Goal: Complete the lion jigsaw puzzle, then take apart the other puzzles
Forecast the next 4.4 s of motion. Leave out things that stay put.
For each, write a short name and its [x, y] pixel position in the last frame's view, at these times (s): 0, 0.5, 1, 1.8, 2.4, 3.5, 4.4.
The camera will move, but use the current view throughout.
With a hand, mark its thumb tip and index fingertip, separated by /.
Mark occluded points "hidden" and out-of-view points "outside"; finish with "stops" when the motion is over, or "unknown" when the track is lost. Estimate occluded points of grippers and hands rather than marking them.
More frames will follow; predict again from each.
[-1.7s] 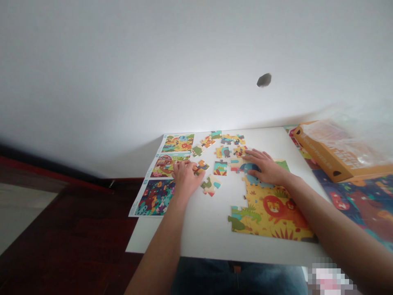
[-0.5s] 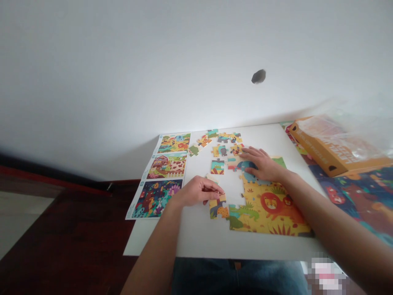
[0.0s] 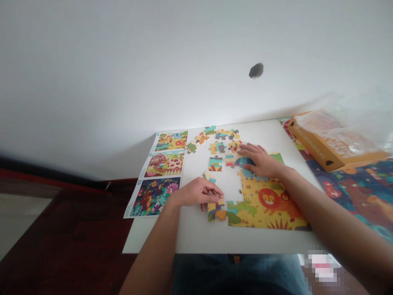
orange and navy striped puzzle piece: [216, 211] [205, 180] hidden hidden hidden hidden hidden
teal and green tree puzzle piece: [210, 130] [210, 130] [210, 130] [210, 130] [210, 130] [207, 126] [213, 218]
yellow puzzle piece with red and black marks: [234, 147] [234, 147] [242, 144] [238, 146] stops
cream puzzle piece with green and teal patches: [210, 179] [201, 165] [198, 157] [200, 155] [201, 150] hidden hidden
left hand: [220, 201]/[224, 197] [202, 170]/[206, 169] [212, 176]/[217, 166] [204, 172]/[215, 166] [204, 163]/[213, 159] [204, 160]/[213, 155] [205, 158]/[213, 155]
right hand: [244, 165]/[237, 153] [244, 165]/[237, 153] [243, 158]/[241, 147] [242, 158]/[240, 149] [242, 158]/[239, 148] [208, 130]/[212, 131] [232, 172]/[241, 180]

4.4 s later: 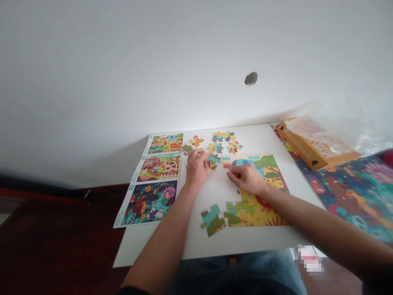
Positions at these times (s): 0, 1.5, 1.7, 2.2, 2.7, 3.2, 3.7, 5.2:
teal corner puzzle piece with red leaves: [213, 162] [213, 162] [213, 162] [213, 162] [213, 162] [213, 161] [211, 158] [210, 171]
teal and green tree puzzle piece: [213, 220] [216, 216] [216, 215] [218, 217] [224, 216] stops
left hand: [202, 161]/[211, 157] [213, 227]/[226, 225] [213, 228]/[226, 220] [216, 226]/[224, 212] [225, 227]/[231, 216] [218, 163]/[209, 154] [209, 164]/[212, 157] [215, 168]/[215, 167]
right hand: [230, 174]/[239, 181] [230, 172]/[240, 178] [230, 172]/[240, 178] [230, 173]/[239, 179] [248, 160]/[245, 156] stops

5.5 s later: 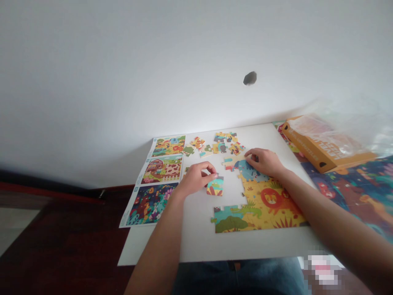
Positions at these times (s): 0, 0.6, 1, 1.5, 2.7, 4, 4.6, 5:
teal corner puzzle piece with red leaves: [215, 186] [206, 220] [207, 220] [206, 222] stops
left hand: [217, 176]/[215, 175] [210, 210]/[208, 206] [208, 208]/[210, 204] [212, 216]/[216, 212] [211, 216]/[203, 212] [211, 217]/[200, 217] [215, 211]/[204, 214] [191, 170]/[192, 168]

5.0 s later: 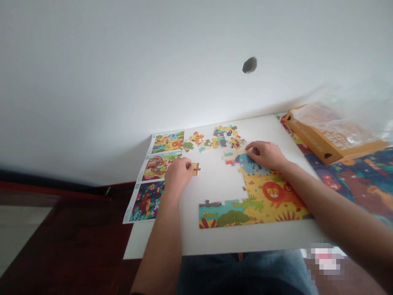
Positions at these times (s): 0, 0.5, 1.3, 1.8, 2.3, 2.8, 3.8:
orange and navy striped puzzle piece: [193, 169] [195, 168] [191, 168] [205, 170] [221, 172] [220, 171] [227, 177]
left hand: [192, 165]/[192, 164] [193, 160]/[189, 155] [193, 174]/[192, 162] [210, 175]/[204, 168] [217, 166]/[216, 165] [217, 166]/[216, 165] [230, 186]/[230, 171]

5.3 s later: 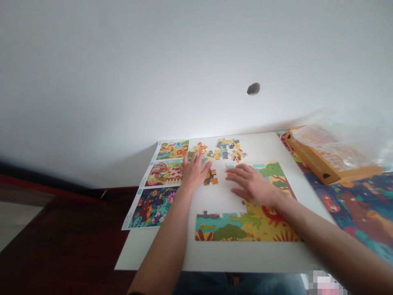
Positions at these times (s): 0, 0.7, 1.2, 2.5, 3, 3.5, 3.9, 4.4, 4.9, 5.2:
orange and navy striped puzzle piece: [211, 178] [216, 184] [217, 187] [214, 181] [210, 170] [208, 168] stops
yellow puzzle piece with red and black marks: [239, 155] [239, 155] [239, 155] [239, 155] [247, 152] [253, 153] [255, 152] [235, 171] [234, 187] [233, 187]
cream puzzle piece with green and teal patches: [209, 155] [214, 165] [217, 167] [216, 161] [216, 153] stops
cream puzzle piece with orange giraffe: [200, 148] [203, 156] [205, 162] hidden [207, 156] [201, 159] stops
cream puzzle piece with green treetop: [191, 155] hidden hidden hidden hidden [193, 167] stops
left hand: [209, 164]/[205, 153] [201, 164]/[207, 156] [207, 166]/[204, 157] [216, 186]/[217, 167] [207, 170]/[215, 164] [229, 188]/[235, 174] [238, 202]/[244, 180] [220, 178]/[226, 166] [228, 191]/[230, 183] [229, 194]/[231, 182]
right hand: [234, 190]/[227, 180] [228, 212]/[219, 194] [232, 207]/[223, 199] [242, 170]/[240, 159] [246, 164]/[247, 156] [253, 159]/[256, 159] [257, 157]/[260, 153] [241, 177]/[241, 166] [238, 193]/[233, 180] [238, 192]/[233, 179]

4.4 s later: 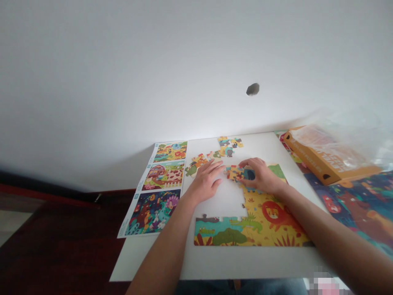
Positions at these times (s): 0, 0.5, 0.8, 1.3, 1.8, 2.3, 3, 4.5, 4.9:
yellow puzzle piece with red and black marks: [235, 173] [234, 189] stops
cream puzzle piece with orange giraffe: [200, 161] [200, 161] [200, 161] [200, 161] [200, 161] [200, 161] [200, 161] [206, 155] [207, 154]
cream puzzle piece with green treetop: [192, 170] [192, 170] [192, 170] [192, 170] [192, 170] [192, 170] [192, 170] [196, 160] [195, 159]
left hand: [220, 180]/[226, 168] [228, 193]/[230, 186] [229, 197]/[232, 185] [230, 197]/[233, 187] [230, 196]/[234, 187] [230, 195]/[234, 188] [230, 195]/[235, 188] [207, 169]/[209, 161] [216, 171]/[217, 162]
right hand: [242, 179]/[241, 167] [239, 196]/[234, 182] [239, 194]/[233, 181] [241, 194]/[238, 184] [241, 195]/[237, 183] [242, 188]/[241, 181] [242, 188]/[239, 181] [244, 187]/[238, 180] [241, 172]/[236, 159]

